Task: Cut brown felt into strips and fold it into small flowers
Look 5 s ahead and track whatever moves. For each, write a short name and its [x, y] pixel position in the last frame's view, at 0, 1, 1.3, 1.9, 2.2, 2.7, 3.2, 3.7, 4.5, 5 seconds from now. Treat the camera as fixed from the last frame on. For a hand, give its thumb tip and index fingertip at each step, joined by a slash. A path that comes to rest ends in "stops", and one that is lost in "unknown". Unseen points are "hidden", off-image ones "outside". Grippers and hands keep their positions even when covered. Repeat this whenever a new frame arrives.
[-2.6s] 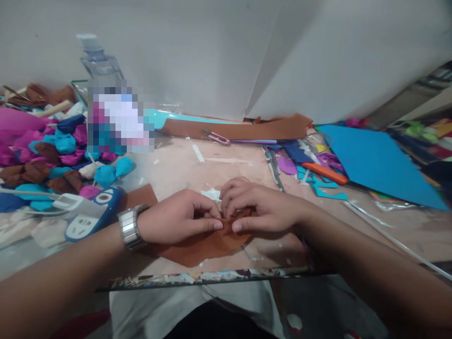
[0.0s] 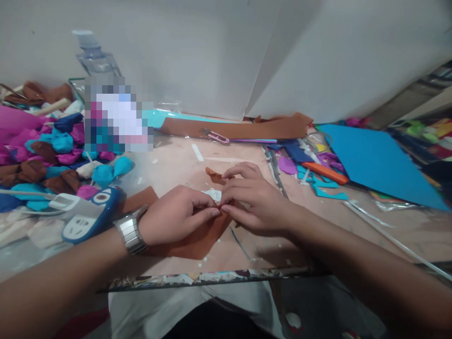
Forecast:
left hand: [223, 212]/[211, 224] [209, 211]/[209, 220] [199, 216]/[206, 221] [208, 217]/[211, 222] [198, 219]/[207, 222] [209, 216]/[211, 222] [220, 208]/[211, 219] [218, 208]/[209, 219] [221, 210]/[212, 222] [223, 220]/[210, 231]
right hand: [224, 207]/[222, 208] [222, 205]/[216, 207] [224, 205]/[218, 209] [224, 207]/[216, 210] [225, 206]/[220, 208] [225, 205]/[221, 208] [223, 205]/[220, 206] [222, 205]/[220, 207] [225, 209]/[224, 210] [229, 218]/[227, 222]

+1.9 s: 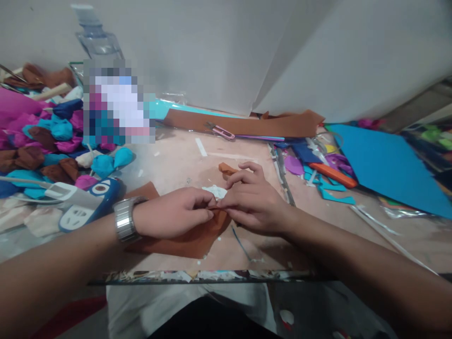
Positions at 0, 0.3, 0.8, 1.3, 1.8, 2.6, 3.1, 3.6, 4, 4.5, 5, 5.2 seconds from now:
brown felt strip: [215, 223] [213, 220] [215, 219] [212, 222] [212, 222] [215, 226] [217, 233] [215, 230] [215, 228] [215, 226] [216, 218] [216, 215]
left hand: [210, 215]/[213, 220] [199, 216]/[209, 220] [211, 214]/[213, 220] [223, 206]/[212, 217] [220, 206]/[211, 216] [223, 209]/[214, 220] [226, 218]/[211, 229] [223, 215]/[210, 228] [223, 213]/[210, 228] [226, 210]/[210, 226] [219, 203]/[208, 216] [216, 202]/[205, 212]
right hand: [227, 205]/[219, 208] [228, 204]/[222, 206] [228, 203]/[223, 206] [226, 203]/[223, 204] [225, 203]/[222, 205] [228, 207]/[226, 209] [232, 217]/[229, 221] [227, 213]/[222, 215] [225, 210]/[222, 210] [225, 206]/[224, 209] [225, 200]/[223, 202] [224, 201]/[224, 201]

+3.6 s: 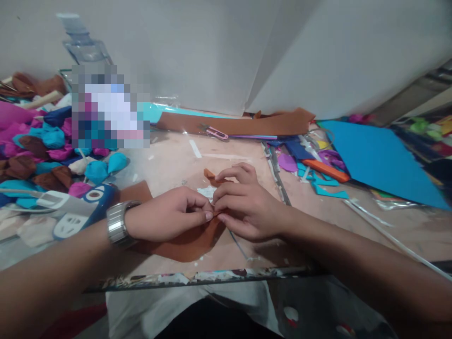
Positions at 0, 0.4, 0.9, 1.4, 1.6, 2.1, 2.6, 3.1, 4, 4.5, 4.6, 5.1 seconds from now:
brown felt strip: [210, 231] [209, 229] [210, 227] [211, 219] [211, 216] [211, 221] [211, 223] [211, 221] [215, 222] [212, 228] [213, 226] [217, 213]
left hand: [217, 216]/[205, 229] [217, 214]/[205, 229] [220, 211]/[205, 227] [213, 204]/[203, 217] [210, 203]/[200, 213] [219, 202]/[211, 217] [218, 206]/[214, 217] [212, 205]/[207, 218] [212, 208]/[208, 217] [214, 212]/[206, 223] [214, 213]/[202, 225] [213, 212]/[194, 222]
right hand: [222, 214]/[217, 215] [219, 211]/[216, 211] [219, 206]/[218, 210] [219, 201]/[217, 202] [219, 202]/[218, 202] [219, 201]/[218, 202] [219, 204]/[216, 207] [219, 202]/[218, 204] [221, 201]/[219, 204] [223, 202]/[223, 207] [223, 201]/[223, 205] [233, 192]/[232, 194]

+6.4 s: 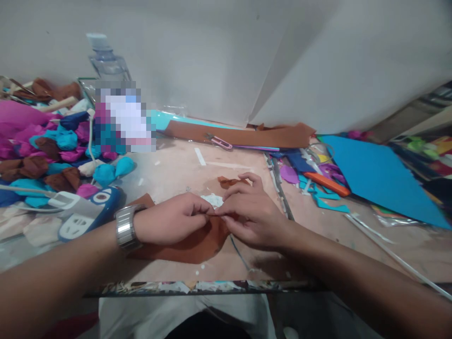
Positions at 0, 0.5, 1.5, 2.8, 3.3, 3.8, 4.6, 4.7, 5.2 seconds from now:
brown felt strip: [212, 233] [212, 234] [209, 234] [209, 238] [213, 231] [214, 235] [215, 244] stops
left hand: [209, 219]/[212, 230] [218, 217]/[209, 230] [219, 217]/[211, 228] [217, 214]/[208, 224] [217, 214]/[210, 223] [219, 217]/[214, 226] [219, 229]/[215, 239] [220, 226]/[213, 239] [219, 228]/[208, 238]
right hand: [226, 212]/[217, 215] [223, 211]/[218, 214] [223, 210]/[221, 213] [222, 212]/[220, 216] [223, 211]/[221, 216] [222, 218]/[222, 221] [226, 224]/[226, 229] [226, 223]/[225, 228] [228, 220]/[227, 225]

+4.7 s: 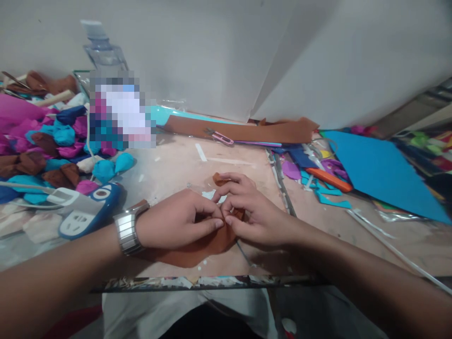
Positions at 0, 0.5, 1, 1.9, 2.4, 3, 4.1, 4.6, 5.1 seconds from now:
brown felt strip: [218, 238] [218, 240] [216, 235] [211, 233] [211, 234] [213, 228] [217, 233] [215, 236] [208, 231]
left hand: [223, 222]/[216, 235] [222, 224]/[210, 234] [221, 218]/[206, 230] [202, 223]/[215, 230] [224, 215]/[210, 227] [218, 208]/[212, 218] [221, 215]/[212, 223] [219, 221]/[203, 231] [216, 218]/[196, 225]
right hand: [228, 219]/[228, 224] [231, 216]/[229, 221] [226, 213]/[226, 215] [226, 213]/[218, 218] [225, 211]/[220, 215] [225, 206]/[222, 210] [227, 211]/[228, 218] [227, 211]/[226, 218] [222, 210]/[219, 211]

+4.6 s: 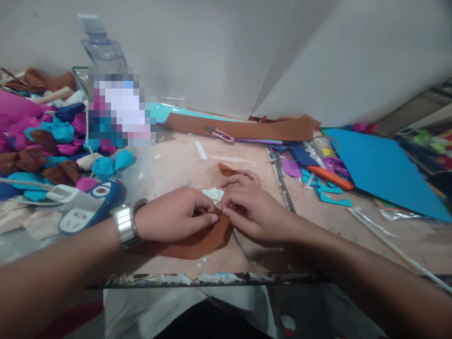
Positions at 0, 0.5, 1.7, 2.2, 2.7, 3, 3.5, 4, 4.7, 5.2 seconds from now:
brown felt strip: [215, 234] [208, 228] [214, 224] [218, 214] [218, 216] [212, 236] [209, 241] [209, 237] [214, 232] [217, 223]
left hand: [218, 218]/[203, 228] [216, 216]/[196, 223] [207, 215]/[209, 226] unknown
right hand: [226, 208]/[225, 216] [221, 207]/[219, 208] [231, 203]/[232, 206] [237, 193]/[238, 196] [242, 187]/[243, 189] [228, 204]/[226, 207] [224, 214]/[223, 218] [223, 215]/[218, 219] [223, 212]/[221, 216] [232, 204]/[232, 208]

